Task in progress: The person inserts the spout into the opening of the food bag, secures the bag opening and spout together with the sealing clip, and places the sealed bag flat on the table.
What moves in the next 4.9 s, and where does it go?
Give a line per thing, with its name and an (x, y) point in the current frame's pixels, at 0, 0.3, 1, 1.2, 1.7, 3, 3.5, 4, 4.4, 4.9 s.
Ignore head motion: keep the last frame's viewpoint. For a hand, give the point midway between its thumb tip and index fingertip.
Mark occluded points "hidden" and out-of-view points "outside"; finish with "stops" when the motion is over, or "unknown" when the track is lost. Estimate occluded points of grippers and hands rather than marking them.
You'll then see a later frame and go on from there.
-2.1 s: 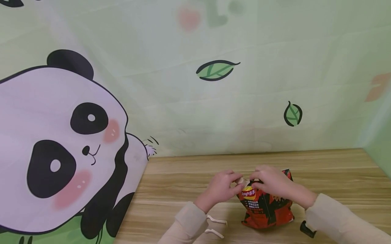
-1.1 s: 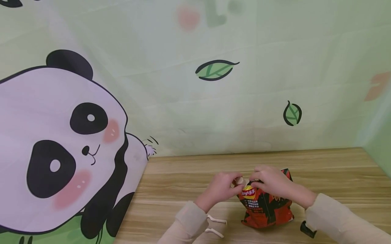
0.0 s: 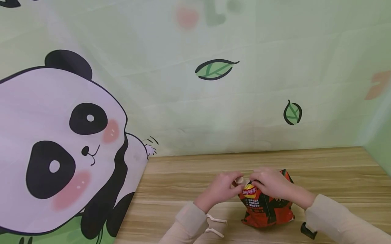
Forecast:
left hand: (238, 176) (238, 176) (233, 177) (228, 177) (219, 185) (201, 209) (198, 214) (199, 217) stops

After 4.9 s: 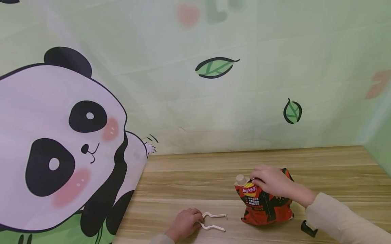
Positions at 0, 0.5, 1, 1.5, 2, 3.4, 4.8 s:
white sealing clip: (211, 221) (212, 215) (210, 206) (213, 198) (219, 192) (228, 188) (241, 185)
left hand: (200, 216) (200, 213) (198, 205) (201, 199) (207, 194) (215, 190) (225, 187)

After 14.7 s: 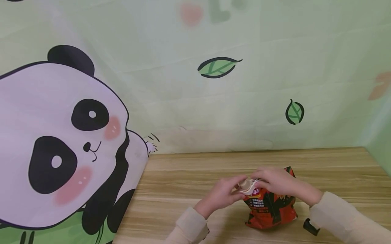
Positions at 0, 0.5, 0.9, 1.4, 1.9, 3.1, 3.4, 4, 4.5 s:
left hand: (241, 182) (242, 183) (243, 183) (243, 184) (243, 185) (247, 188) stops
right hand: (245, 179) (246, 181) (246, 180) (246, 181) (246, 183) (255, 176) stops

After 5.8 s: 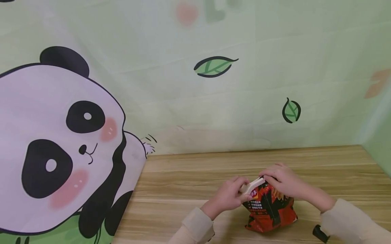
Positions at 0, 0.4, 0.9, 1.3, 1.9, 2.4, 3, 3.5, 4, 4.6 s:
right hand: (253, 173) (254, 171) (254, 173) (255, 173) (258, 175) (259, 177) (260, 179) stops

